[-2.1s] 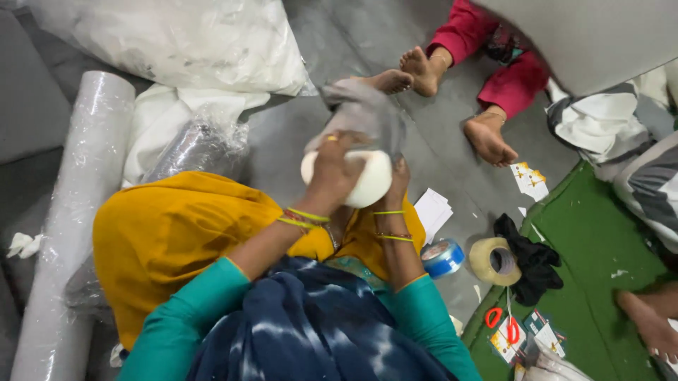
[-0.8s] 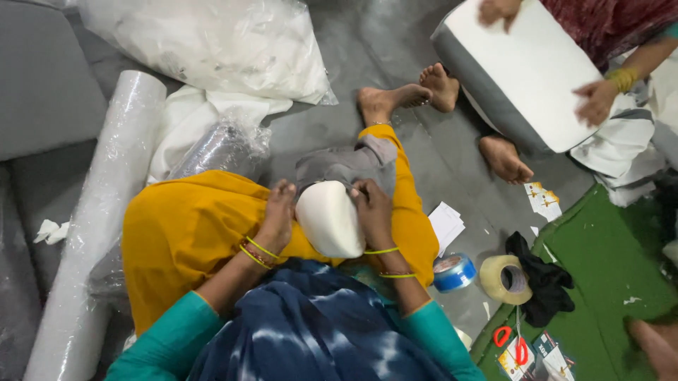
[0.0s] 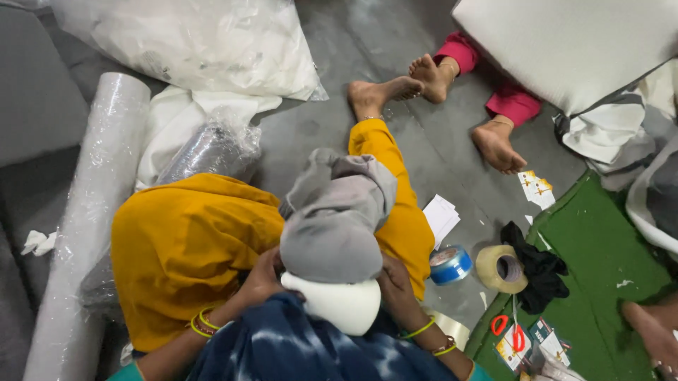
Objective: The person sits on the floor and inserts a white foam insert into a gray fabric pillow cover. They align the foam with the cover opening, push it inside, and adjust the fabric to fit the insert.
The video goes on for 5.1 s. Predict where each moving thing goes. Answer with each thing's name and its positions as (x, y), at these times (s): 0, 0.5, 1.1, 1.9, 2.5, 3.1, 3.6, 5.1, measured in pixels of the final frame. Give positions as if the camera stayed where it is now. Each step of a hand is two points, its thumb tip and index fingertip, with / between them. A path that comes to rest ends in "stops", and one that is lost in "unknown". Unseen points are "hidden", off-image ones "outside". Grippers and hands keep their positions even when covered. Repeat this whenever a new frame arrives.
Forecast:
white foam insert: (339, 302) (336, 309) (325, 306) (318, 280) (348, 235) (379, 198) (353, 191) (350, 208)
gray fabric pillow cover: (335, 220) (335, 224) (310, 222) (315, 210) (362, 159) (354, 140) (364, 156) (377, 176)
left hand: (302, 294)/(306, 249) (299, 299)/(305, 256) (280, 304)/(292, 258) (292, 253)/(293, 237) (339, 202)/(318, 183) (378, 197)/(374, 184) (334, 172)/(333, 160) (336, 170)/(336, 149)
right hand: (372, 267)/(361, 256) (368, 285)/(359, 265) (352, 289)/(363, 267) (339, 257)/(344, 238) (389, 226)/(385, 199) (392, 160)/(401, 161) (360, 197)/(380, 180) (407, 205)/(412, 211)

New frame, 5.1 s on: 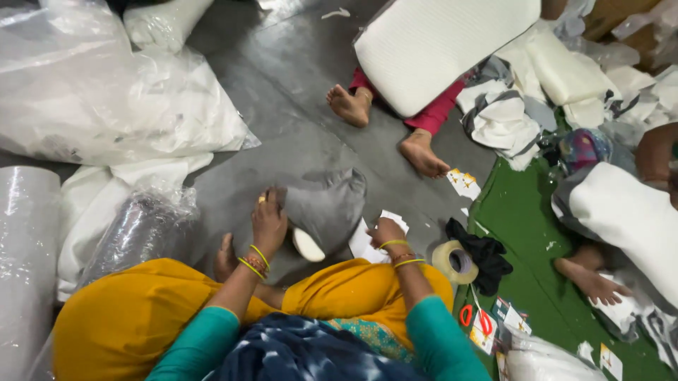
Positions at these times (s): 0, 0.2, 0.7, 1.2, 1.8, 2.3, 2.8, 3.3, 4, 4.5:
white foam insert: (307, 244) (310, 254) hidden hidden hidden hidden hidden hidden (264, 246) (291, 244)
gray fabric pillow cover: (326, 207) (321, 211) (323, 204) (319, 219) (312, 237) (309, 248) (299, 251) (295, 256) (303, 248) (324, 260)
left hand: (284, 211)/(279, 191) (283, 209)/(271, 204) (294, 204)/(267, 190) (289, 199)/(279, 182) (280, 202)/(285, 178) (297, 221)/(292, 200) (286, 213)/(278, 216) (294, 233)/(292, 228) (259, 216)/(267, 220) (282, 223)/(269, 198)
right hand: (361, 226)/(368, 229) (323, 222)/(327, 202) (293, 250)/(296, 210) (323, 228)/(326, 208) (333, 236)/(333, 223) (296, 226)/(306, 208) (298, 216)/(304, 221) (296, 240)/(301, 220) (340, 222)/(326, 230) (348, 295)/(351, 257)

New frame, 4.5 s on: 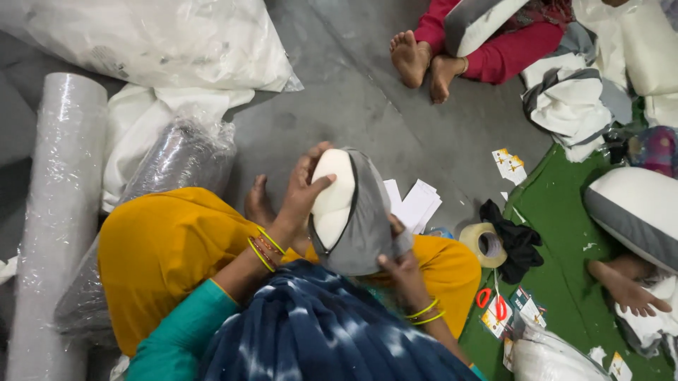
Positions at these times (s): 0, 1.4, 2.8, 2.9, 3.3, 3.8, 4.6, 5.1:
white foam insert: (333, 197) (321, 234) (337, 232) (339, 231) (352, 207) (341, 195) (340, 175) (340, 163)
gray fabric pillow cover: (362, 220) (332, 242) (327, 228) (328, 229) (339, 237) (318, 213) (290, 190) (321, 181)
left hand: (329, 174)/(319, 147) (337, 192)/(331, 193) (346, 201)/(339, 199) (346, 197)/(338, 198) (347, 196)/(340, 178) (332, 179)/(331, 172) (334, 172)/(329, 174) (291, 144)/(295, 141)
right hand: (379, 259)/(389, 223) (324, 227)/(341, 207) (332, 181)/(333, 167) (333, 176)/(333, 166) (363, 177)/(367, 168) (363, 211)/(361, 184) (326, 214)/(328, 207) (337, 200)/(346, 174)

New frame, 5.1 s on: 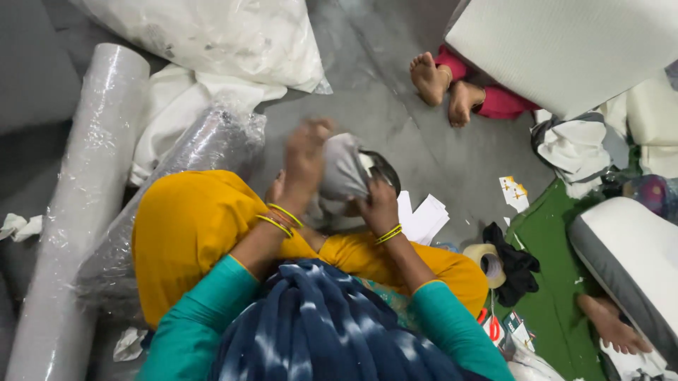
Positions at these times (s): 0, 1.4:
gray fabric pillow cover: (345, 178) (338, 203)
left hand: (327, 137)/(329, 135) (353, 166)/(361, 140)
right hand: (355, 199)/(366, 174) (363, 178)/(378, 147)

